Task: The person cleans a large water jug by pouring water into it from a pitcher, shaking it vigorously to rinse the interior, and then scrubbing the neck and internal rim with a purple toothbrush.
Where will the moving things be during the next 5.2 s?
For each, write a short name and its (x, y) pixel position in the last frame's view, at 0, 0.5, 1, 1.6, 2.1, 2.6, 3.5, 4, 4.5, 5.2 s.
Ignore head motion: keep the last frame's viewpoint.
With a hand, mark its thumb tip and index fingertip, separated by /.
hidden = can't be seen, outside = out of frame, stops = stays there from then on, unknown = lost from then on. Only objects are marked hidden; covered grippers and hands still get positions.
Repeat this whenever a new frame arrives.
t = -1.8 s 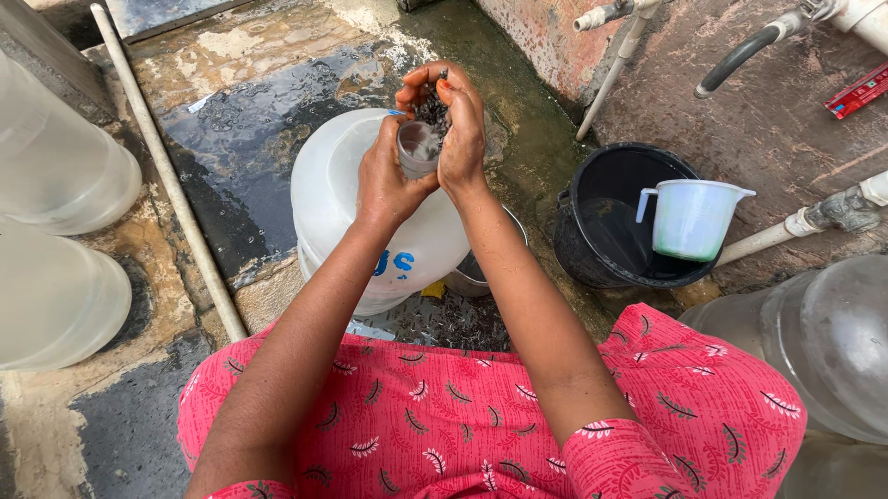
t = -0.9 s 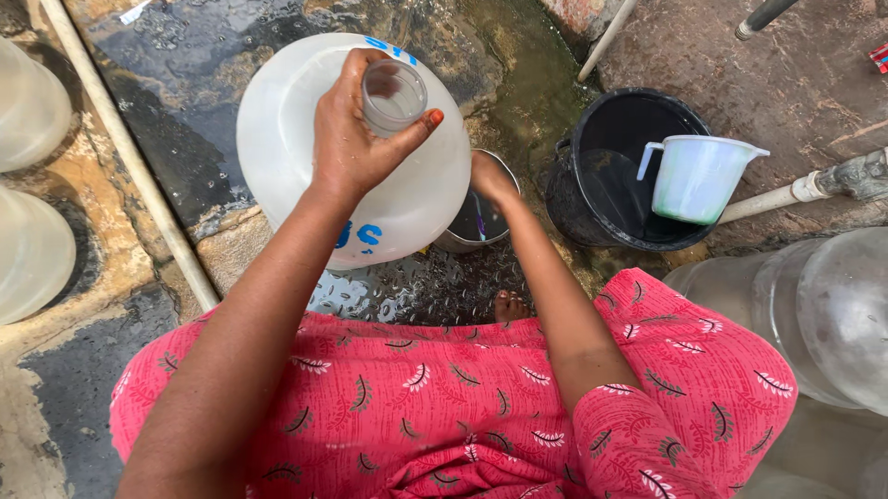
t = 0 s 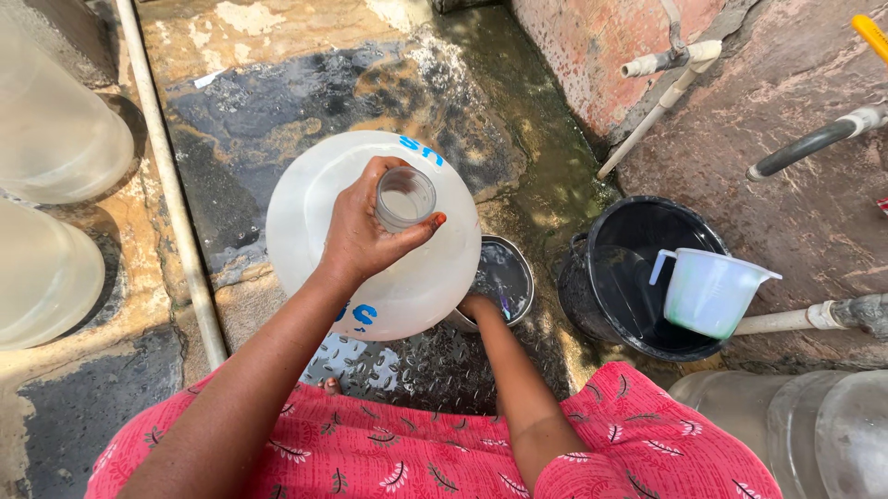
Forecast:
large translucent water jug with blue US lettering: (373, 236) (373, 253) (375, 257) (379, 252) (375, 257) (364, 256) (361, 254) (362, 256) (363, 248) (344, 237)
purple and teal toothbrush: (504, 299) (504, 299) (504, 299) (504, 299) (504, 299) (504, 299) (504, 299) (504, 299) (504, 299) (498, 267)
handful of dark gravel: hidden (478, 280) (499, 266) (526, 220) (476, 162) (448, 170) (427, 187) (433, 207) hidden hidden
left hand: (441, 220)/(408, 175) (447, 231)/(413, 183) (448, 233)/(412, 185) (455, 235)/(421, 184) (451, 238)/(422, 189) (447, 235)/(419, 182) (446, 235)/(417, 167) (446, 234)/(415, 158) (431, 246)/(409, 188) (380, 210)/(353, 174)
right hand: (445, 299)/(449, 286) (482, 254)/(476, 261) (516, 246)/(510, 247) (553, 205)/(545, 193) (512, 122)/(487, 117) (478, 130)/(450, 146) (481, 144)/(402, 157) (484, 151)/(401, 159) (501, 194)/(485, 213) (472, 305)/(484, 282)

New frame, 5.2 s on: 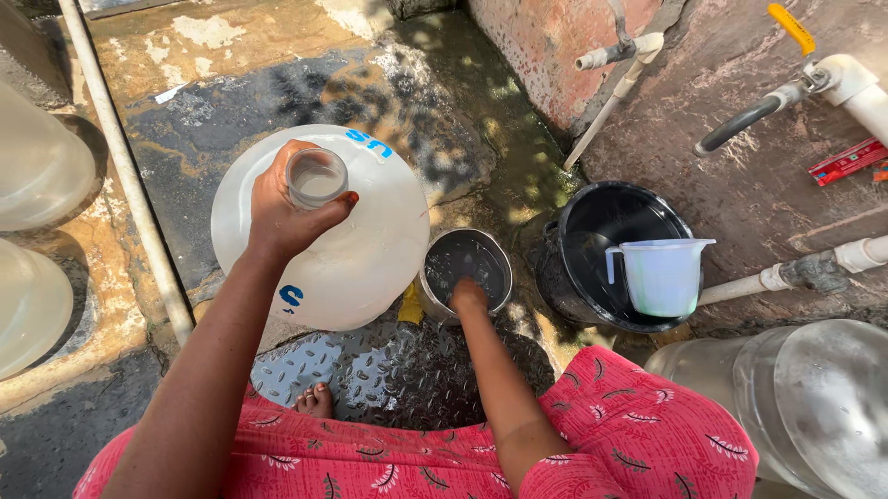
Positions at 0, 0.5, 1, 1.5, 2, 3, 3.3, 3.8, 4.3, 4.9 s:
large translucent water jug with blue US lettering: (320, 227) (311, 245) (319, 250) (308, 262) (307, 263) (318, 255) (317, 257) (315, 252) (316, 245) (323, 249)
purple and teal toothbrush: (458, 262) (466, 237) (402, 177) (195, 289) (188, 276) (212, 232) (177, 283) (36, 313) (71, 321) (294, 190)
left hand: (355, 199)/(327, 164) (356, 206)/(332, 170) (370, 208)/(348, 170) (352, 221)/(350, 189) (348, 196)/(342, 152) (340, 174)/(351, 156) (349, 187)/(351, 147) (360, 212)/(356, 174) (358, 209)/(346, 143) (344, 187)/(365, 179)
right hand: (453, 300)/(464, 277) (483, 241)/(484, 230) (486, 111)/(494, 98) (300, 156)/(321, 175) (294, 155)/(323, 165) (301, 165)/(312, 154) (307, 141)/(319, 156) (341, 82)/(342, 111) (338, 100)/(332, 110) (414, 125)/(438, 105)

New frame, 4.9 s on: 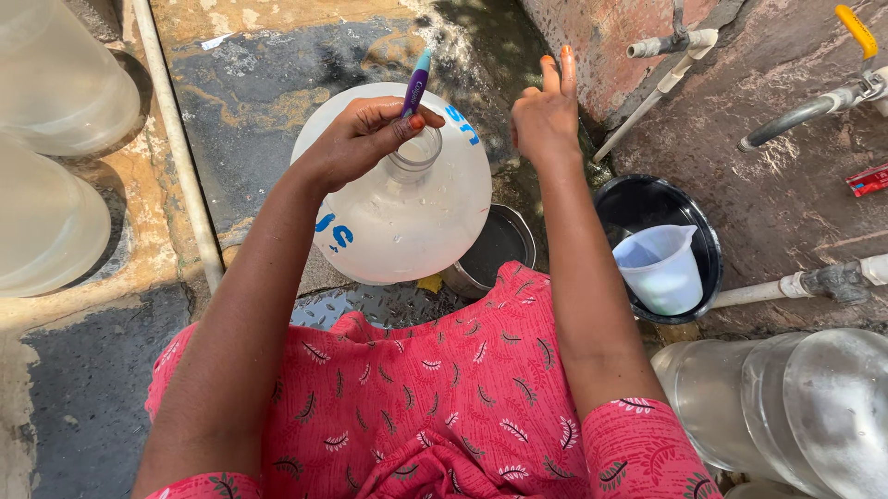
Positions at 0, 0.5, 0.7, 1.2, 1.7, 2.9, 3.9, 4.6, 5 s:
purple and teal toothbrush: (412, 103) (416, 107) (407, 132) (426, 106) (448, 88) (413, 136) (415, 148) (435, 121) (424, 138)
left hand: (422, 126)/(439, 123) (427, 139)/(440, 114) (435, 163)/(430, 99) (433, 155)/(427, 123) (435, 156)/(432, 125) (430, 178)/(432, 111) (426, 185)/(420, 108) (419, 193)/(434, 142) (431, 139)/(440, 106)
right hand: (483, 81)/(505, 65) (412, 69)/(415, 65) (403, 92)/(411, 95) (449, 49)/(444, 60) (484, 23)/(469, 50) (411, 76)/(412, 92) (405, 84)/(408, 95) (449, 63)/(445, 87) (421, 92)/(423, 103)

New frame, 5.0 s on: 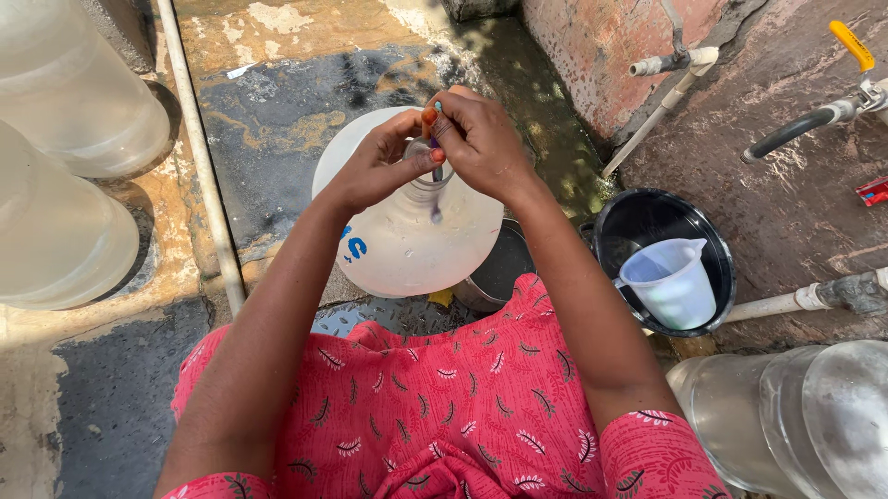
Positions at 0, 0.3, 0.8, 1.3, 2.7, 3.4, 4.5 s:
large translucent water jug with blue US lettering: (408, 202) (407, 202) (405, 202) (403, 208) (385, 191) (392, 196) (396, 197)
purple and teal toothbrush: (436, 158) (450, 142) (437, 133) (430, 148) (404, 154) (426, 138) (450, 131)
left hand: (442, 159)/(451, 128) (441, 154)/(444, 145) (444, 150)/(447, 146) (435, 154)/(444, 142) (429, 196)/(433, 108) (439, 195)/(436, 161) (433, 200)/(443, 161)
right hand: (432, 115)/(434, 125) (464, 118)/(458, 120) (507, 73)/(471, 85) (432, 115)/(419, 111) (414, 127)/(406, 127) (441, 96)/(432, 106) (477, 86)/(467, 99)

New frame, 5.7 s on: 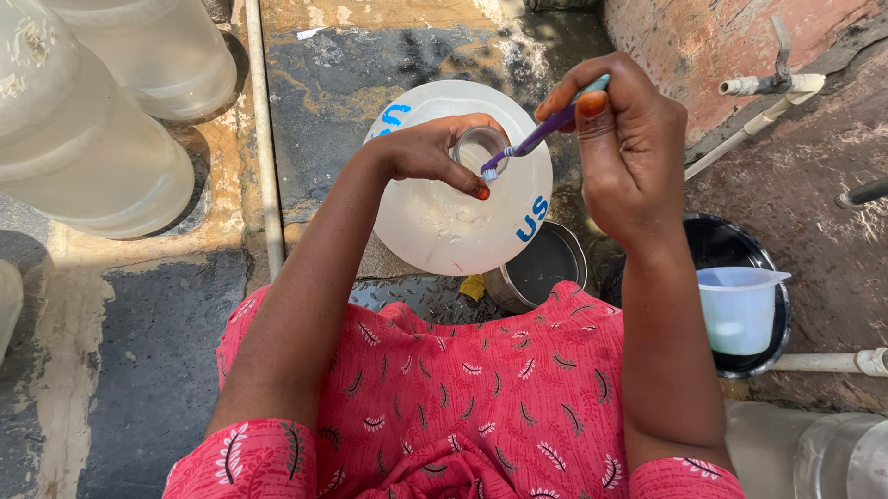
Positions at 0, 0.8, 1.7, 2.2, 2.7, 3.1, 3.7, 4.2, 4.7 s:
purple and teal toothbrush: (542, 130) (496, 153) (484, 149) (498, 148) (491, 155) (494, 143) (499, 142) (516, 136) (531, 132)
left hand: (479, 200)/(506, 150) (472, 199)/(503, 132) (474, 197)/(503, 127) (470, 198)/(503, 136) (458, 192)/(502, 125) (454, 194)/(497, 132) (453, 190)/(499, 129) (454, 192)/(497, 141) (460, 196)/(497, 145)
right hand: (586, 100)/(567, 113) (503, 116)/(495, 122) (505, 105)/(493, 114) (516, 104)/(504, 112) (497, 103)/(492, 114) (506, 109)/(498, 113) (507, 106)/(502, 114) (536, 109)/(527, 116) (564, 95)/(551, 108)

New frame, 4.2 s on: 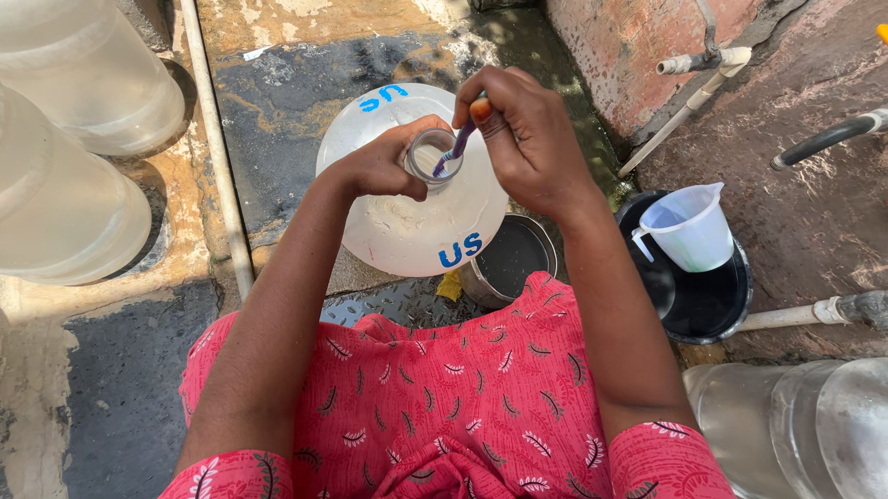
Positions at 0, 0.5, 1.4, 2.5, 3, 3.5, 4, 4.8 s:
purple and teal toothbrush: (461, 137) (473, 132) (445, 158) (455, 151) (458, 146) (466, 142) (475, 138) (455, 161)
left hand: (416, 198)/(453, 144) (422, 201)/(453, 147) (437, 205)/(450, 123) (425, 203)/(452, 138) (423, 200)/(452, 146) (421, 201)/(450, 149) (423, 202)/(452, 149) (439, 210)/(466, 154)
right hand: (476, 109)/(470, 117) (500, 94)/(490, 107) (452, 112)/(445, 123) (462, 111)/(455, 113) (473, 109)/(464, 112) (485, 105)/(478, 116) (499, 104)/(492, 116) (463, 111)/(455, 124)

